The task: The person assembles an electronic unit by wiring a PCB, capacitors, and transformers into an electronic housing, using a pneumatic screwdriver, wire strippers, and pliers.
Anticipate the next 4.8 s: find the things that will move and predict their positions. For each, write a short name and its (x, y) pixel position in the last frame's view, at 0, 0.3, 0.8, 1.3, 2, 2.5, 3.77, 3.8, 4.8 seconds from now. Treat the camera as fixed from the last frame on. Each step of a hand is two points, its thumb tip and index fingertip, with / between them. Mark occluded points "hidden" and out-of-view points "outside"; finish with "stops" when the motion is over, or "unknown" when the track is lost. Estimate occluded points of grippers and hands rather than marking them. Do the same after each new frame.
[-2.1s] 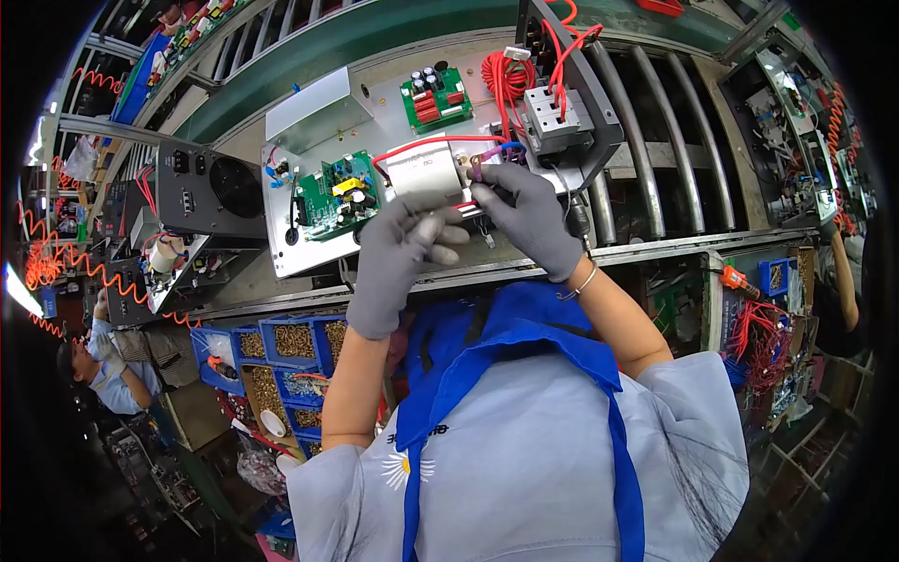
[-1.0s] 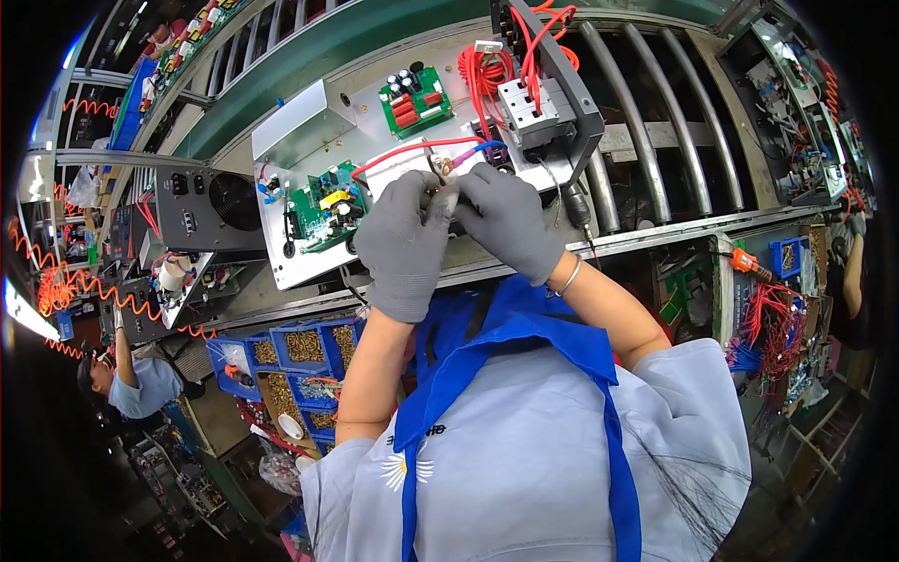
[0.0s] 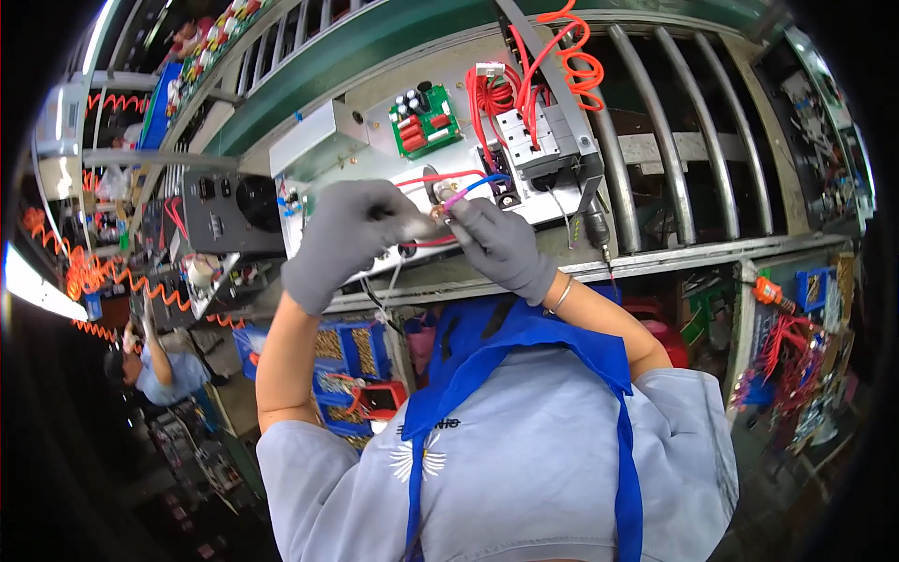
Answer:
white cylindrical capacitor: (419, 198) (409, 218) (411, 210) (414, 215) (410, 211) (411, 214) (417, 217) stops
metal socket: (419, 225) (434, 193) (455, 148) (447, 162) (448, 164) (449, 164) (443, 172) stops
blue wire with purple terminal: (478, 184) (488, 182) (488, 147) (485, 154) (494, 157) (487, 158) (490, 164) stops
left hand: (425, 229)/(412, 224) (448, 216)/(431, 205) (459, 150)/(465, 148) (460, 166)/(463, 162) (471, 171)/(467, 155) (456, 168)/(466, 155) (453, 178)/(467, 158) (453, 177)/(466, 158) (450, 175)/(448, 170)
right hand: (456, 237)/(441, 203) (459, 224)/(449, 203) (465, 207)/(468, 185) (469, 206)/(470, 187) (467, 207)/(468, 190) (469, 205)/(473, 182) (464, 217)/(467, 184) (463, 218)/(467, 184) (465, 217)/(471, 198)

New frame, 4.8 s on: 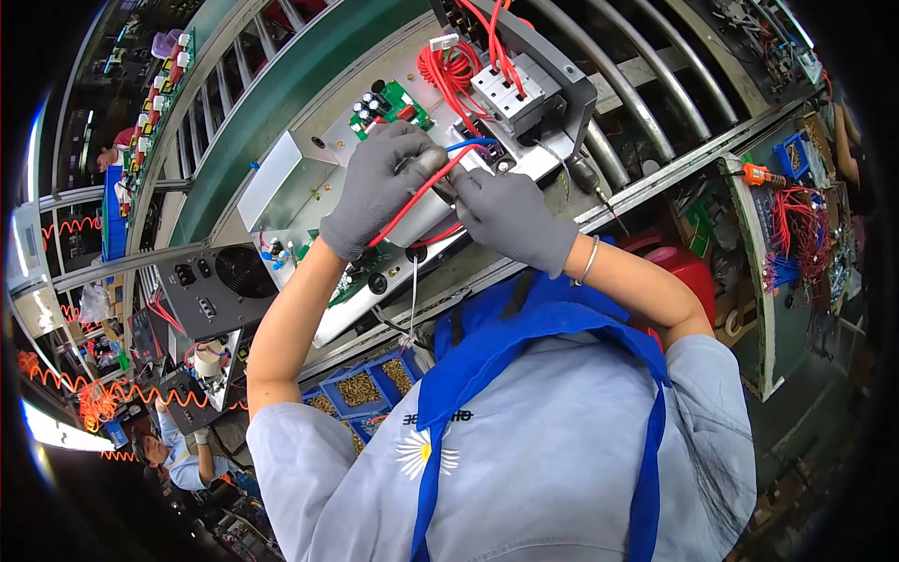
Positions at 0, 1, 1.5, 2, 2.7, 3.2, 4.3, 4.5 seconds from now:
right hand: (463, 200)/(462, 180) (453, 177)/(460, 171) stops

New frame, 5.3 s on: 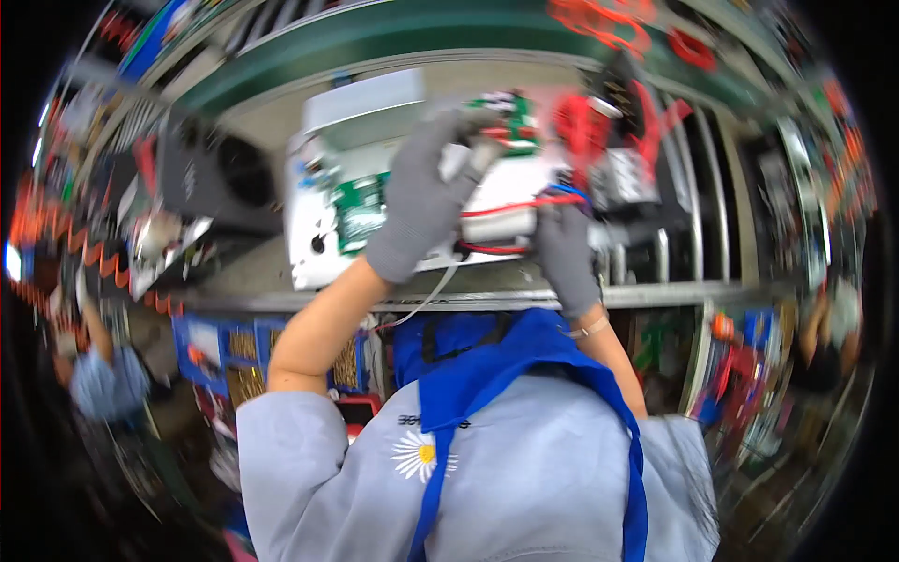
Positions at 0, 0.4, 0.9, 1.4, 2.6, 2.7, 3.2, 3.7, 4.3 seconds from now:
white cylindrical capacitor: (497, 219) (524, 201) (543, 191) (556, 192) (539, 210) (539, 210) (510, 214) stops
wrench with yellowish taped handle: hidden hidden hidden hidden (556, 282) (584, 265) (550, 241) (555, 242) (578, 217)
metal socket: (482, 153) hidden hidden hidden (525, 242) (476, 185) hidden hidden hidden
blue wire with purple terminal: (562, 188) hidden hidden hidden (599, 203) stops
left hand: (494, 150)/(490, 125) (341, 278)/(335, 269) (298, 396)/(292, 394) (319, 391)/(311, 387) (548, 269)/(549, 253) (526, 186)/(529, 167) (567, 183)/(560, 180) (577, 179)/(573, 175) (575, 170)/(572, 162)
right hand: (537, 211)/(537, 200) (574, 187)/(564, 189) (577, 184)/(577, 177) (596, 195)/(594, 185) (565, 307)/(535, 308) (590, 296)/(570, 286) (546, 281)/(558, 253) (542, 291)/(534, 279) (628, 225)/(560, 237)

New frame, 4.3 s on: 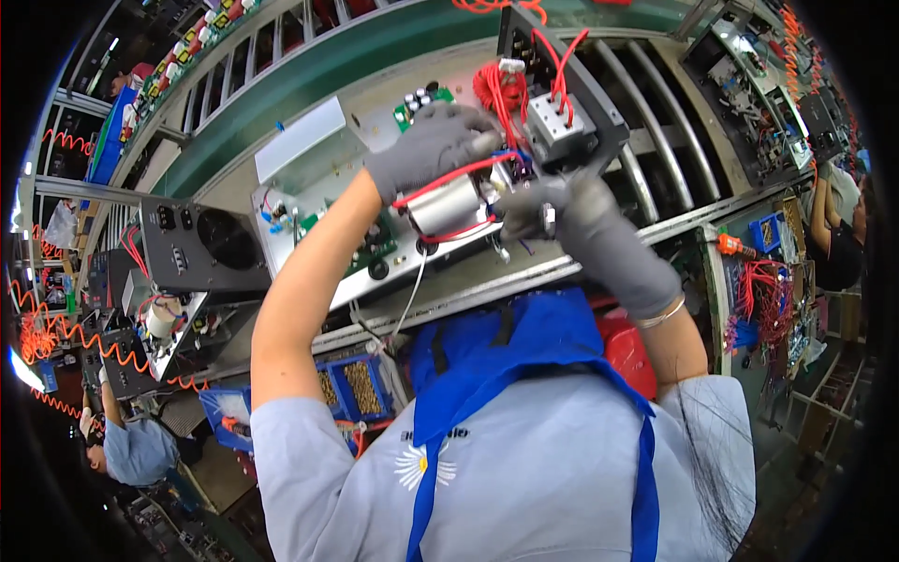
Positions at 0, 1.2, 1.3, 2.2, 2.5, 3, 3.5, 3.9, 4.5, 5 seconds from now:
wrench with yellowish taped handle: (508, 184) (511, 194) (503, 218) (503, 220) (508, 216) (504, 219) (496, 221) (514, 231) (546, 249) (517, 230)
left hand: (493, 144)/(495, 139) (493, 161)/(491, 158) (495, 158)/(494, 155) (494, 155)/(492, 153) (497, 151)/(491, 151) (494, 155)/(490, 154) (486, 152)/(484, 139) (500, 258)/(530, 233) (544, 268)/(535, 238) (468, 229)/(444, 158)
right hand: (556, 171)/(503, 211) (538, 177)/(494, 218) (536, 190)/(491, 240) (522, 193)/(491, 239) (519, 177)/(490, 205) (530, 192)/(492, 233) (505, 260)/(494, 240) (514, 274)/(513, 258) (561, 280)/(563, 244) (536, 270)/(525, 238)

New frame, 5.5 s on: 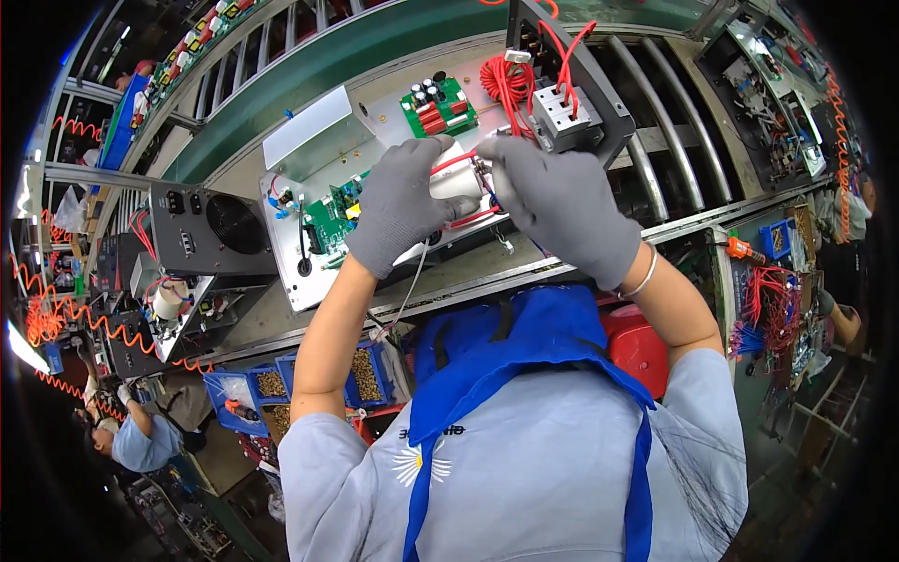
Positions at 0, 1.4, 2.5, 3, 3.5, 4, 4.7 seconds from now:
wrench with yellowish taped handle: hidden (417, 239) (425, 241) (422, 237) (395, 228) (397, 225) (422, 240)
left hand: (471, 206)/(448, 143) (371, 204)/(380, 146) (400, 199)/(432, 140) (401, 195)/(435, 139) (404, 194)/(432, 146) (401, 197)/(425, 148) (401, 198)/(421, 153)
right hand: (504, 173)/(490, 154) (438, 247)/(434, 268) (418, 326)/(413, 299) (427, 257)/(411, 279) (442, 220)/(393, 264) (436, 231)/(384, 264) (431, 253)/(416, 275)

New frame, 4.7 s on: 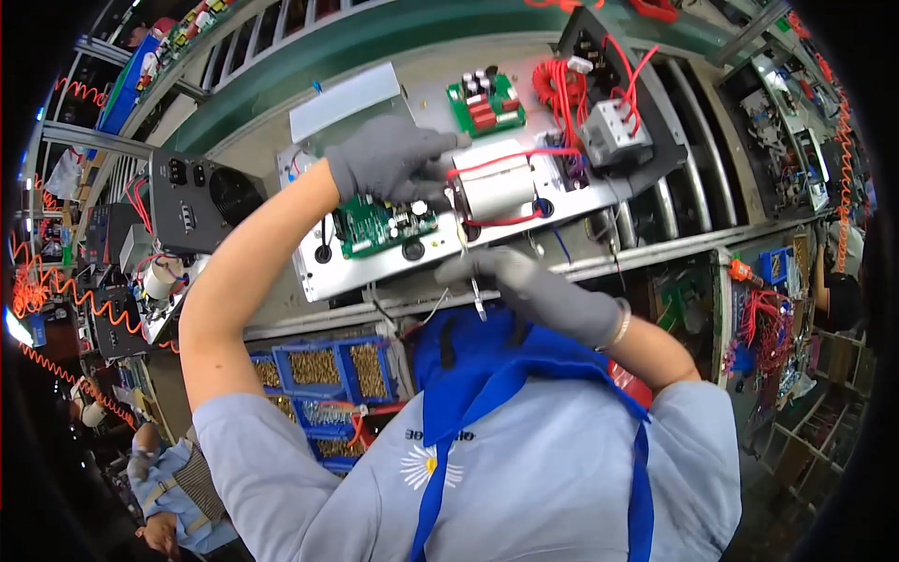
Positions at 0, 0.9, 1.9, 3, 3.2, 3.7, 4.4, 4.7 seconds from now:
white cylindrical capacitor: (494, 180) (493, 172) (497, 173) (492, 180) (492, 179) (508, 159) (502, 186) hidden
wrench with yellowish taped handle: (462, 236) (459, 211) (459, 229) (460, 236) (463, 228) (450, 213) (470, 219) hidden
left hand: (438, 188)/(466, 144) (437, 183)/(459, 139) (437, 184)/(456, 140) (432, 188)/(453, 146) (427, 184)/(455, 142) (434, 214)/(445, 176) (532, 158)/(536, 102) (526, 172)/(555, 147)
right hand: (476, 251)/(449, 271) (513, 233)/(437, 250) (483, 257)/(442, 271) (487, 283)/(449, 271) (468, 311)/(456, 265) (442, 243)/(433, 185) (511, 255)/(500, 230) (462, 195)/(466, 190)

